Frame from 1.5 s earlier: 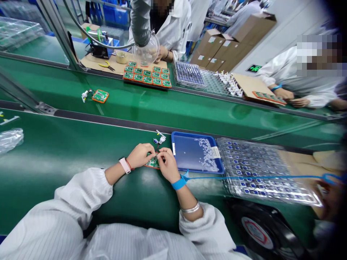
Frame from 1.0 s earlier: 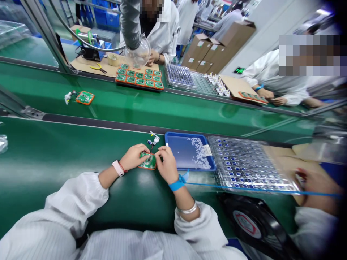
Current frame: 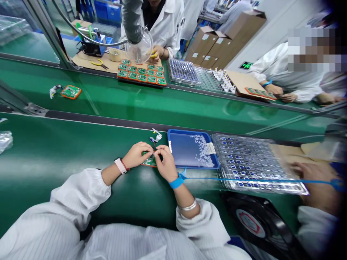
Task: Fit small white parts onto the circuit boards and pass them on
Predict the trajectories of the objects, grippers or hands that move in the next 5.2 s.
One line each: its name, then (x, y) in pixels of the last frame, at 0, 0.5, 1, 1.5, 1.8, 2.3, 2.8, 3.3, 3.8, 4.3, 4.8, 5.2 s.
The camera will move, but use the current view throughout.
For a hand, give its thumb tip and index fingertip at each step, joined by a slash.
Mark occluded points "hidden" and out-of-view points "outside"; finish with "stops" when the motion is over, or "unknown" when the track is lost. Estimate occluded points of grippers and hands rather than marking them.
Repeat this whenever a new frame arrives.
green circuit board in orange frame: (150, 160) (148, 160) (175, 161) (204, 170) (181, 162) hidden (180, 105) (187, 110) (166, 106) stops
left hand: (153, 153)/(154, 155) (151, 153)/(151, 156) (149, 161)/(152, 145) (157, 133)/(153, 129) (154, 166)/(152, 152) (151, 115)/(141, 104) (138, 111)/(137, 102) (140, 110)/(139, 106) (140, 111)/(139, 108) (141, 113)/(140, 111) stops
right hand: (156, 154)/(154, 157) (155, 154)/(154, 157) (161, 153)/(158, 153) (162, 152)/(161, 154) (160, 154)/(159, 156) (164, 155)/(161, 153) (158, 154)/(157, 151) (159, 154)/(158, 152) (275, 88)/(266, 91) (247, 152)/(244, 152) (245, 156)/(242, 156) (237, 149)/(240, 153)

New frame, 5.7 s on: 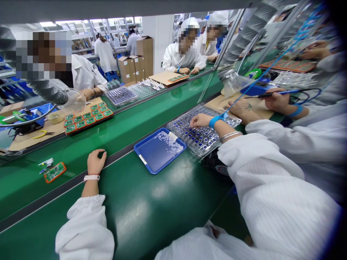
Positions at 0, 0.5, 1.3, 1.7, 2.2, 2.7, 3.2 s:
small blue sensor with wire: hidden hidden (185, 119) (155, 138) (146, 140) (147, 137) (142, 139)
left hand: (105, 152)/(105, 151) (106, 153)/(105, 151) (109, 149)/(109, 148) (148, 138)/(153, 136) (144, 133)/(150, 136) (146, 135)/(150, 135) (147, 142)/(149, 137)
right hand: (189, 125)/(192, 127) (191, 126)/(190, 126) (185, 119)/(186, 117) (157, 130)/(158, 129) (148, 128)/(149, 129) (149, 121)/(151, 123) (148, 136)/(145, 133)

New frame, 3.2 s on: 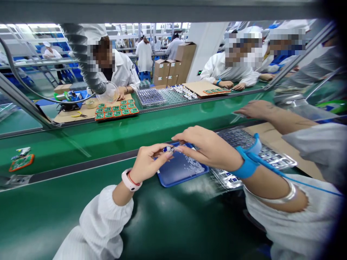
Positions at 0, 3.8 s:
right hand: (177, 148)/(172, 144) (195, 148)/(201, 154)

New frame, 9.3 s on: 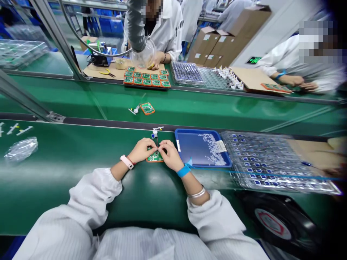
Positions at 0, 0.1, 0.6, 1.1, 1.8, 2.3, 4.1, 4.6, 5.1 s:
green circuit board in orange frame: (155, 156) (155, 156) (156, 154) (159, 153) (154, 156) (155, 155) (185, 104) stops
left hand: (157, 149)/(157, 150) (156, 149)/(156, 151) (155, 149)/(156, 147) (155, 148)/(156, 146) (157, 150)/(157, 152) (158, 162)/(159, 148) (153, 124)/(144, 137) (163, 149)/(160, 149) (164, 151)/(161, 150)
right hand: (159, 149)/(159, 152) (160, 149)/(160, 153) (179, 148)/(177, 150) (208, 156)/(207, 159) (159, 150)/(159, 152) (162, 148)/(161, 151) (159, 148)/(159, 150) (161, 149)/(156, 146) (163, 151)/(157, 145)

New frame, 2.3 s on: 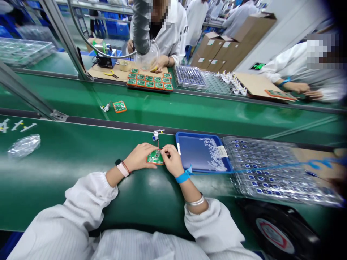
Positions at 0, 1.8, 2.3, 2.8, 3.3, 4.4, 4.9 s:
green circuit board in orange frame: (156, 157) (188, 108) stops
left hand: (158, 164)/(160, 151) (155, 126)/(145, 138) (164, 151)/(161, 152) (165, 153)/(161, 153) (164, 154)/(161, 152) (169, 155)/(166, 155) (169, 155)/(167, 154)
right hand: (163, 151)/(162, 153) (160, 151)/(160, 153) (162, 152)/(157, 148) (164, 154)/(158, 147) (165, 153)/(159, 148) (165, 154)/(160, 151) (165, 154)/(161, 152)

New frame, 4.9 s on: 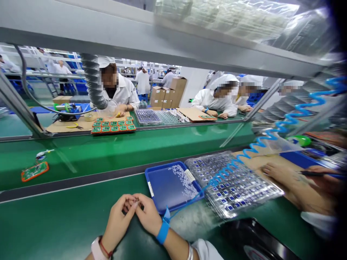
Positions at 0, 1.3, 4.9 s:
left hand: (137, 203)/(136, 202) (134, 202)/(134, 192) (107, 160)/(118, 170)
right hand: (133, 203)/(129, 202) (129, 214)/(130, 214) (132, 210)/(132, 202)

